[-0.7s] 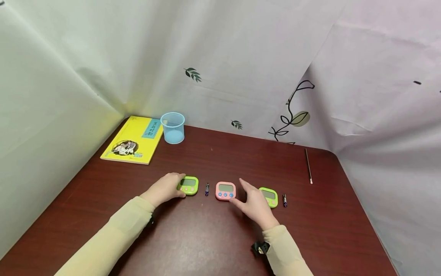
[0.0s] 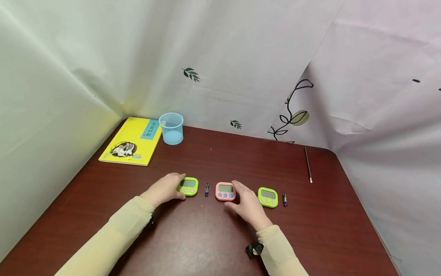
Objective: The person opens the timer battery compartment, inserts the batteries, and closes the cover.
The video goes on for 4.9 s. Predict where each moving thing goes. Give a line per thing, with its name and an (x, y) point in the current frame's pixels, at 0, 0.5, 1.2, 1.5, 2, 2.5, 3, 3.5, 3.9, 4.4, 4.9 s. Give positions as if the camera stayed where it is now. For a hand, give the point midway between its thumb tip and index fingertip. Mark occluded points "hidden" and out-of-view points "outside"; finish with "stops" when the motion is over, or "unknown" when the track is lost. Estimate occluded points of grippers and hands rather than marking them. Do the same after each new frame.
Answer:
right hand: (225, 194) (217, 191) (208, 191) (206, 191) (202, 191) (201, 190) (201, 190) (198, 190) (196, 191) stops

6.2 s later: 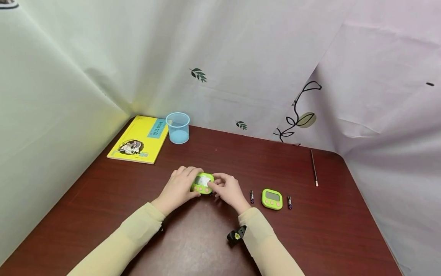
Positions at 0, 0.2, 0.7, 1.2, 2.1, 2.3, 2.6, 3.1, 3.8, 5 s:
right hand: (205, 181) (204, 183) (207, 185) (208, 185) (210, 187) (210, 188) (209, 189) (208, 192) (208, 194) (198, 198)

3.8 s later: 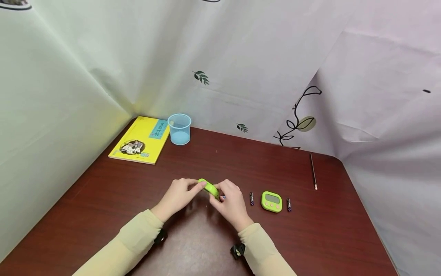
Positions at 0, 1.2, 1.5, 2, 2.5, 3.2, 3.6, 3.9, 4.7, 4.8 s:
green digital timer: (209, 188) (204, 188) (205, 187) (205, 187) (205, 188) (206, 194) (205, 197) stops
green battery cover: hidden hidden hidden hidden (213, 189) (214, 194) (213, 197) stops
right hand: (209, 195) (199, 199) (199, 199) (199, 200) (203, 192) (206, 196) (206, 198) stops

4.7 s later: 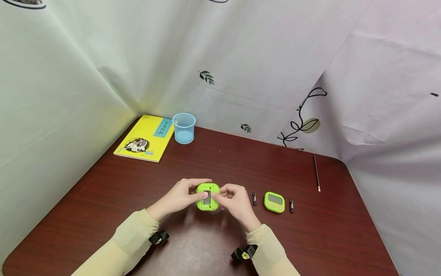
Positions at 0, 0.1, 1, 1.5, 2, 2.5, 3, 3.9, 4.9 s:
green battery cover: (216, 197) (216, 197) (216, 199) (217, 199) (219, 200) (218, 196) (218, 198) (215, 218) (214, 224)
right hand: (210, 199) (210, 199) (212, 202) (212, 203) (214, 202) (215, 196) (213, 196) (209, 214) (210, 222)

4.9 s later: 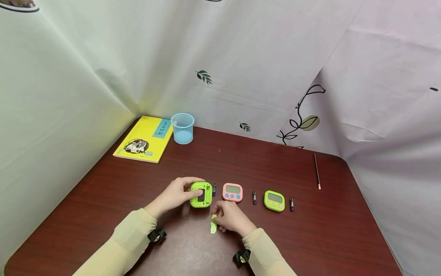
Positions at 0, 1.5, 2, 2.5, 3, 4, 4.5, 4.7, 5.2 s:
small dark battery: (214, 189) (214, 189) (213, 190) (214, 187) (212, 191) (209, 201) stops
left hand: (199, 189) (196, 192) (196, 192) (196, 191) (196, 191) (199, 193) (200, 193) (200, 193) (203, 198)
right hand: (209, 222) (211, 193) (210, 193) (210, 190) (208, 195) (204, 206) (204, 208) (204, 207) (205, 203)

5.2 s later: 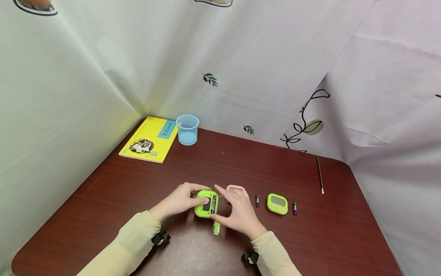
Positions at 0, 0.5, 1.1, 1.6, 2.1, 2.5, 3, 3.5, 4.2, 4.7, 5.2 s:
right hand: (209, 204) (208, 209) (208, 208) (209, 210) (210, 208) (209, 205) (210, 206) (212, 217) (212, 230) stops

